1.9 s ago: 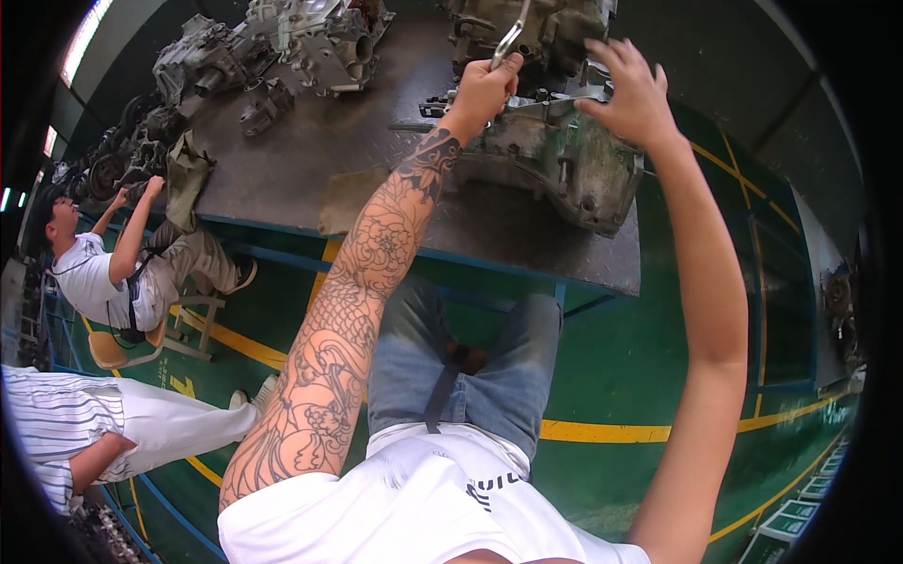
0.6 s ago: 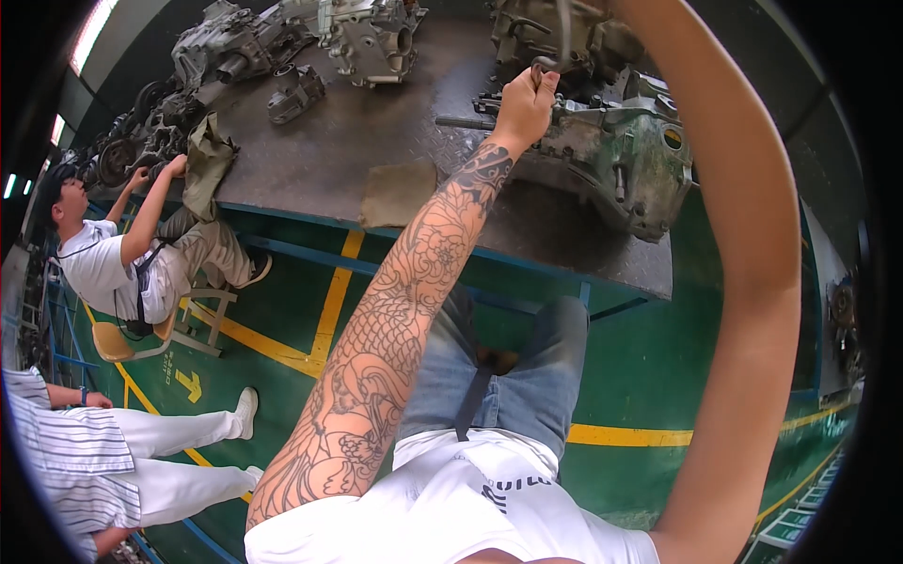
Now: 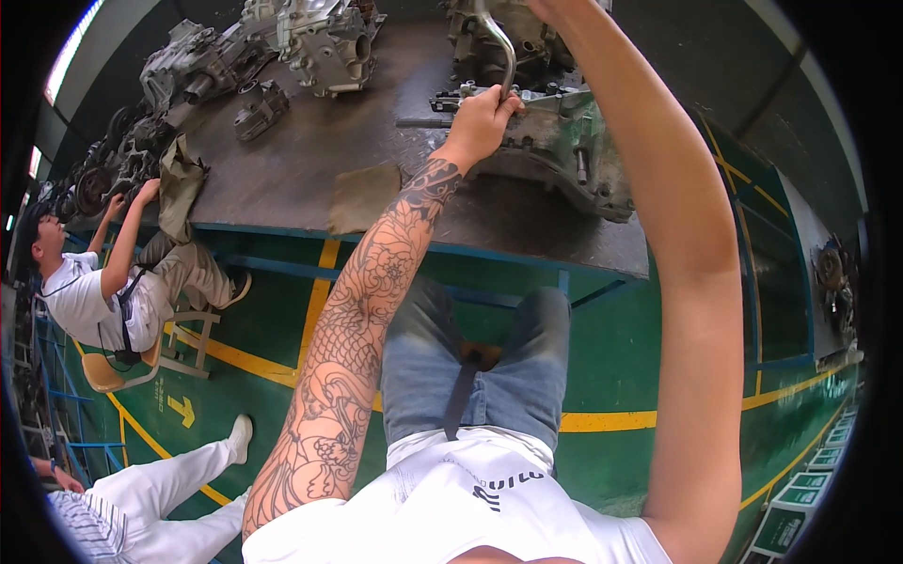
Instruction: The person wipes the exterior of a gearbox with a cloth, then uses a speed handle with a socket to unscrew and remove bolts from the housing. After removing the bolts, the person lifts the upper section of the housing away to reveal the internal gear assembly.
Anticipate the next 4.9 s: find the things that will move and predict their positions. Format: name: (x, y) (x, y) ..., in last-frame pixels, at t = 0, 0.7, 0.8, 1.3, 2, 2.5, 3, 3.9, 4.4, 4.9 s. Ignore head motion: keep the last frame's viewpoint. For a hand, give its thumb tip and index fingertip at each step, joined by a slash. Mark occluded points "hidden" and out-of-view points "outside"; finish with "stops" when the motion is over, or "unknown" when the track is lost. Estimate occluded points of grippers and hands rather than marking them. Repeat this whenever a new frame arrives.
chrome speed handle with socket: (501, 39) (553, 46) (558, 37) outside (518, 21) (573, 29) (561, 37) (725, 226) (691, 354) (605, 393)
left hand: (517, 98)/(513, 106) (515, 115)/(500, 111) (522, 106)/(503, 91) outside (536, 0)/(530, 12) (579, 40)/(558, 52) (558, 55)/(534, 54) (483, 138)/(480, 125) (432, 99)/(434, 93) (388, 153)/(384, 142)
right hand: outside outside outside outside outside outside outside (791, 157)/(788, 186) (676, 349)/(666, 366) (619, 379)/(611, 377)

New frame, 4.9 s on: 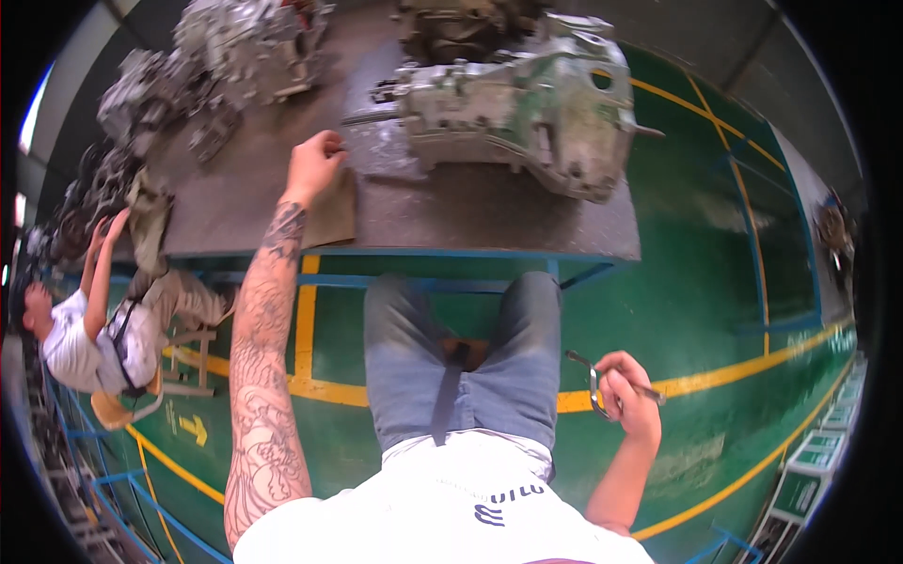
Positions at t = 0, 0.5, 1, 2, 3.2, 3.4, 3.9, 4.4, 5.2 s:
chrome speed handle with socket: (597, 392) (591, 397) (619, 388) (606, 127) (520, 21) (505, 12) (475, 24) (536, 29) (492, 4)
short dark bolt: (339, 147) (324, 165) stops
left hand: (341, 153)/(337, 141) (318, 165)/(323, 154) (333, 180)/(337, 170) (410, 333)/(417, 331) (424, 352)/(429, 348) (423, 355)/(426, 349) (432, 354)/(435, 350) (425, 351)/(430, 348) (431, 342)/(435, 339)
right hand: (611, 377)/(603, 374) (565, 386)/(563, 384) (599, 378)/(596, 372) unknown

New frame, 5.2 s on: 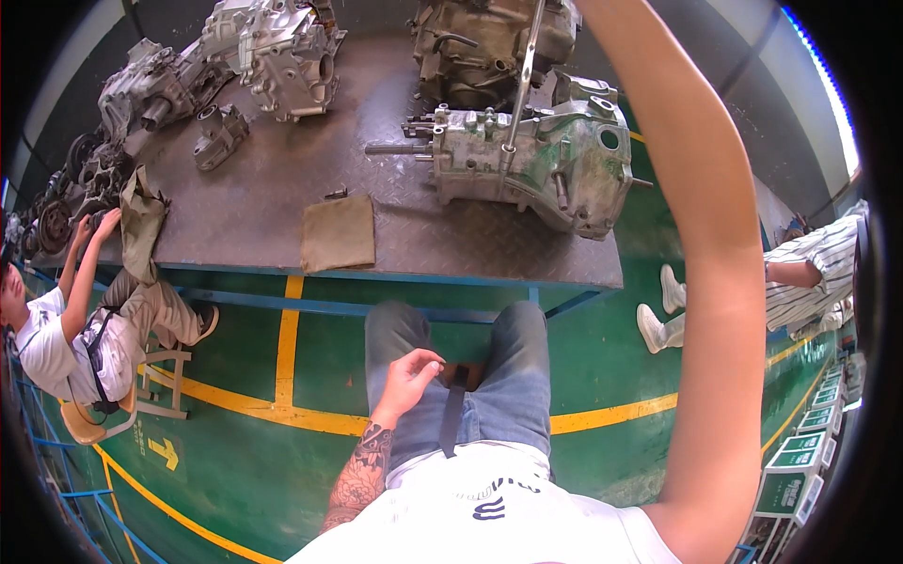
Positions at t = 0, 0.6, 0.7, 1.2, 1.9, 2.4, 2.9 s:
chrome speed handle with socket: (528, 63) (565, 59) (597, 86) (594, 95) (569, 89) (594, 98) (596, 75)
short dark bolt: (442, 365) (432, 360) (433, 360) (432, 362) (424, 360) hidden hidden
left hand: (437, 364)/(439, 362) (430, 360)/(434, 356) (430, 358)/(434, 355) (428, 359)/(432, 357) (421, 357)/(425, 355) (409, 353)/(413, 352) (407, 347)/(412, 347)

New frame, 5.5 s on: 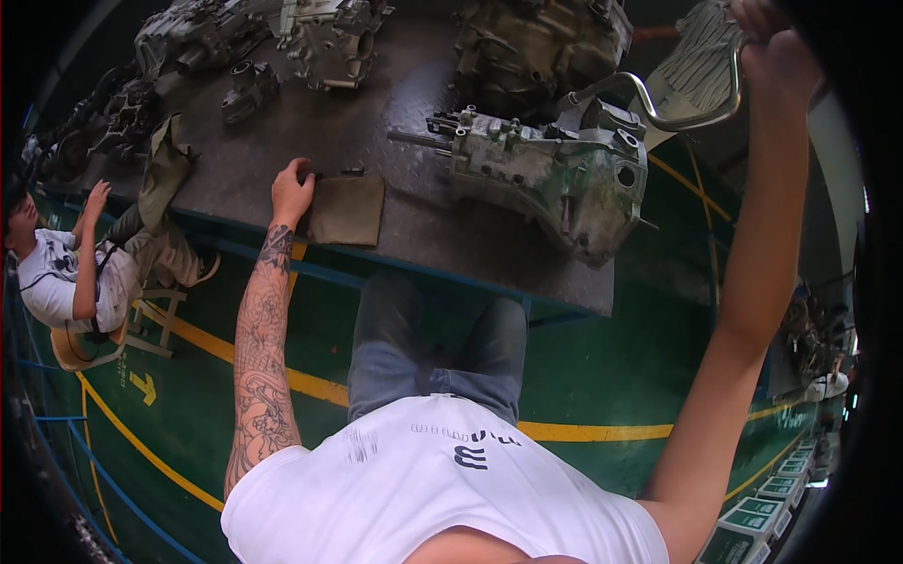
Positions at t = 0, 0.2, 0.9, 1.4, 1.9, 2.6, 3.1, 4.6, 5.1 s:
chrome speed handle with socket: (660, 121) (627, 102) (642, 99) (651, 97) (659, 98) (635, 69) (659, 90) hidden hidden
left hand: (310, 173)/(306, 162) (302, 194)/(294, 184) (301, 197)/(294, 192) stops

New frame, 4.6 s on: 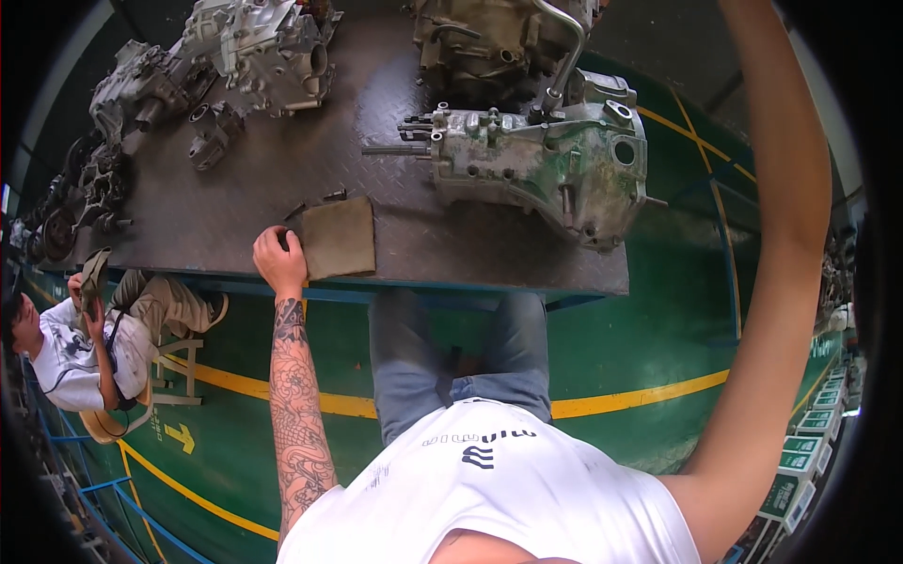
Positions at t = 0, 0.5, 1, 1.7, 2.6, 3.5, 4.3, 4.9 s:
chrome speed handle with socket: hidden hidden hidden (595, 21) hidden (653, 413) (639, 400) (636, 403)
long steel bolt: hidden hidden hidden hidden hidden (531, 94) (301, 209) (298, 225)
left hand: (289, 232)/(282, 230) (289, 232)/(283, 229) (290, 233)/(284, 232) (291, 233)/(286, 233) (294, 170)/(294, 163) (516, 78)/(521, 72) (274, 215)/(274, 213) (282, 235)/(281, 226)

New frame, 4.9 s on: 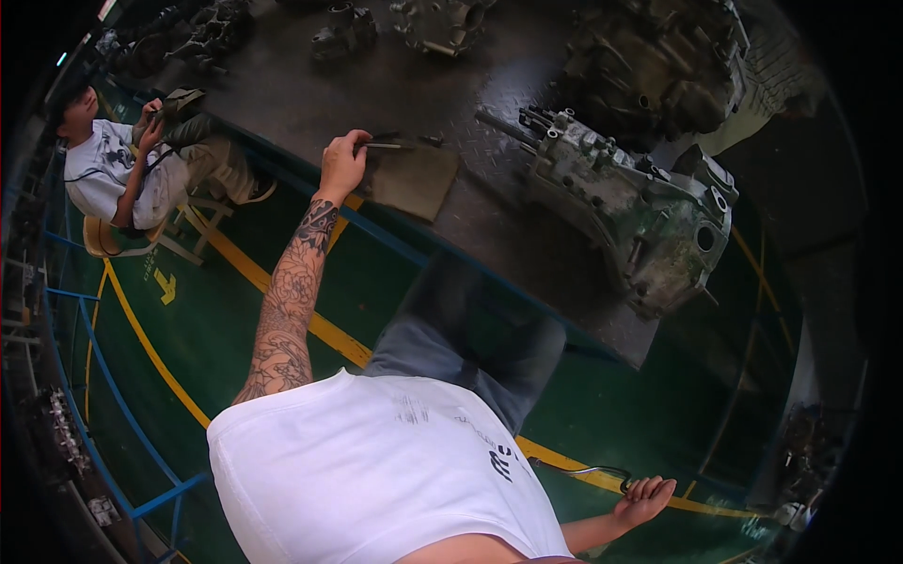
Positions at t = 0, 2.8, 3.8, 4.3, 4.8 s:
chrome speed handle with socket: (595, 470) (755, 74) (708, 36) outside (634, 9)
green-stained aluminium gearbox: (635, 209) (638, 200) (636, 200) (623, 197) (615, 198)
left hand: (364, 146)/(367, 138) (567, 183)/(572, 105) (565, 186)/(570, 109) stops

